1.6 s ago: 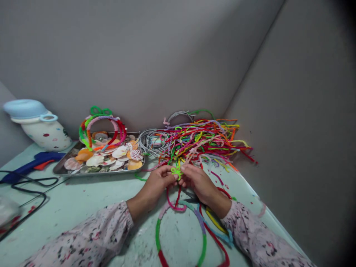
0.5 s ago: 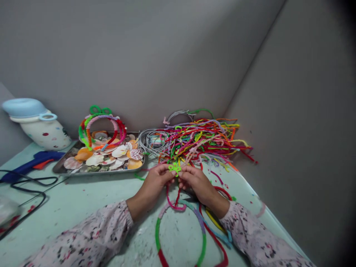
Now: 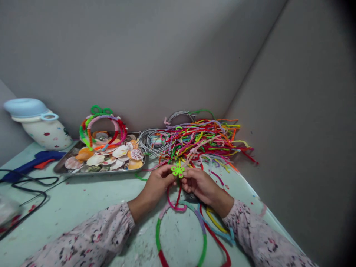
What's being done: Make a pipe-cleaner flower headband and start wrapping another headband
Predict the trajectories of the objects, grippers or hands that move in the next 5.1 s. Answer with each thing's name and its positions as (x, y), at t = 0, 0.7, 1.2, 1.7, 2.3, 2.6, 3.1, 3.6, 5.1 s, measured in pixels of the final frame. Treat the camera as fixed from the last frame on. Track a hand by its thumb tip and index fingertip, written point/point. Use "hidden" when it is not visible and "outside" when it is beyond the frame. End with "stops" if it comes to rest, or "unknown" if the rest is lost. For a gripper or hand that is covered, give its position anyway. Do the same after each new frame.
left hand: (181, 174)/(182, 171) (177, 174)/(176, 175) (179, 175)/(176, 175) (179, 173)/(177, 174) (180, 176)/(180, 175) (178, 174)/(179, 176) (181, 176)/(180, 175) (180, 175)/(182, 177) (179, 175)/(180, 175)
right hand: (184, 175)/(182, 178) (181, 178)/(179, 172) (182, 178)/(178, 175) (183, 179)/(180, 175) (182, 170)/(178, 169) (183, 171)/(182, 171) stops

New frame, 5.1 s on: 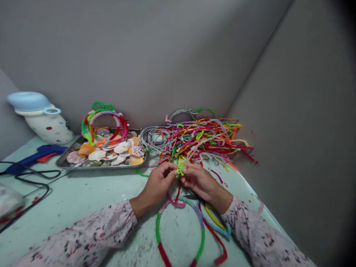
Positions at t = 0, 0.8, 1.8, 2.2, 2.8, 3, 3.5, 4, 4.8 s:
lime-green pipe-cleaner flower: (180, 169) (198, 160) (199, 158) (195, 162) (215, 146) (216, 146) (213, 148) (247, 136) (196, 165)
red, green and pastel wrapped headband: (188, 202) (190, 204) (193, 191) (197, 188) (197, 199) (198, 201) (194, 182) (199, 181) (202, 182)
bent pink pipe cleaner: (173, 202) (173, 202) (184, 186) (192, 188) hidden hidden hidden hidden hidden
left hand: (179, 171)/(181, 172) (174, 210)/(165, 208) (186, 186)/(184, 181) (186, 180)/(187, 179) (185, 199)/(186, 194) (181, 203)/(187, 196) (181, 175)/(183, 171) (183, 172)/(184, 169) (184, 171)/(185, 165)
right hand: (182, 171)/(180, 169) (201, 163)/(200, 158) (202, 160)/(203, 157) (197, 166)/(197, 161) (217, 149)/(218, 146) (217, 149)/(218, 147) (214, 150)/(216, 148) (249, 140)/(250, 134) (199, 165)/(197, 165)

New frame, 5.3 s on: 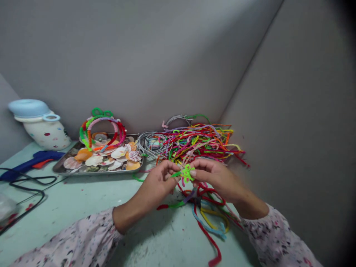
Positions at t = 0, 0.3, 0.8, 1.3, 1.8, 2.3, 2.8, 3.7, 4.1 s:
left hand: (182, 177)/(180, 172) (182, 176)/(180, 172) (185, 178)/(183, 171) (184, 181)/(184, 171) (181, 178)/(183, 172) (181, 180)/(183, 175) (182, 179)/(182, 174) (176, 181)/(181, 182) (178, 181)/(178, 187)
right hand: (190, 173)/(189, 174) (194, 171)/(193, 174) (192, 172)/(191, 174) (190, 174)/(187, 174) (188, 172)/(185, 174) (187, 176)/(185, 175) (187, 176)/(185, 178) (186, 176)/(185, 179) (184, 177)/(183, 177)

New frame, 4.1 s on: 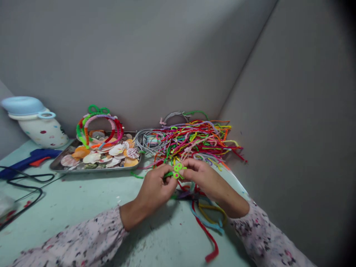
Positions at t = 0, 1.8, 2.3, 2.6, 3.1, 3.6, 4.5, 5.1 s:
left hand: (175, 177)/(175, 183) (181, 172)/(180, 178) (181, 177)/(180, 176) (180, 180)/(178, 176) (174, 178)/(177, 176) (177, 177)/(177, 175) (179, 176)/(178, 182) (178, 175)/(178, 178)

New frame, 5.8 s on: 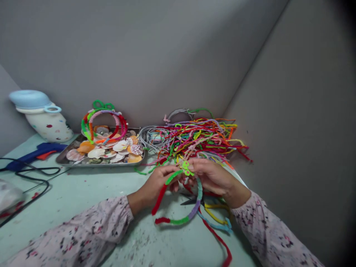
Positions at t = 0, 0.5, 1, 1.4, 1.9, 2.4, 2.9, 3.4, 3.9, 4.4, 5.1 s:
lime-green pipe-cleaner flower: (187, 168) (186, 176) (186, 175) (184, 178) (184, 173) (187, 172) (185, 174) (182, 167) (180, 163) (181, 164) (183, 170)
left hand: (182, 173)/(185, 178) (182, 177)/(185, 178) (182, 178)/(186, 179) (182, 182)/(185, 181) (185, 177)/(187, 178) (181, 171)/(181, 177) (182, 176)/(181, 181) (180, 172)/(178, 175) (178, 169)/(175, 174) (178, 170)/(177, 174) (180, 174)/(175, 181)
right hand: (188, 171)/(188, 170) (187, 176)/(185, 177) (187, 175)/(187, 174) (185, 178)/(184, 177) (185, 173)/(185, 173) (188, 173)/(189, 174) (188, 174)/(188, 176) (190, 171)/(186, 170) (186, 169)/(186, 170) (186, 168)/(183, 167) (186, 170)/(186, 172)

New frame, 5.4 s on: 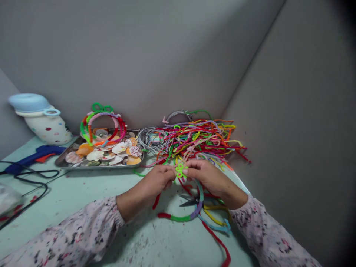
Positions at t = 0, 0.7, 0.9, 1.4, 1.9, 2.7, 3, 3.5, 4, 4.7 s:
left hand: (177, 175)/(173, 182) (181, 175)/(182, 178) (181, 175)/(184, 177) (180, 174)/(184, 174) (180, 174)/(184, 174) (180, 173)/(184, 173) (181, 173)/(182, 175) (174, 165)/(174, 173) (180, 165)/(174, 174) (179, 167)/(174, 172)
right hand: (184, 172)/(184, 175) (183, 171)/(184, 172) (182, 171)/(184, 172) (183, 170)/(184, 172) (182, 170)/(183, 173) (181, 168)/(184, 173) (181, 168)/(182, 173) (185, 172)/(181, 169) (185, 175)/(179, 168) (178, 178)/(178, 178)

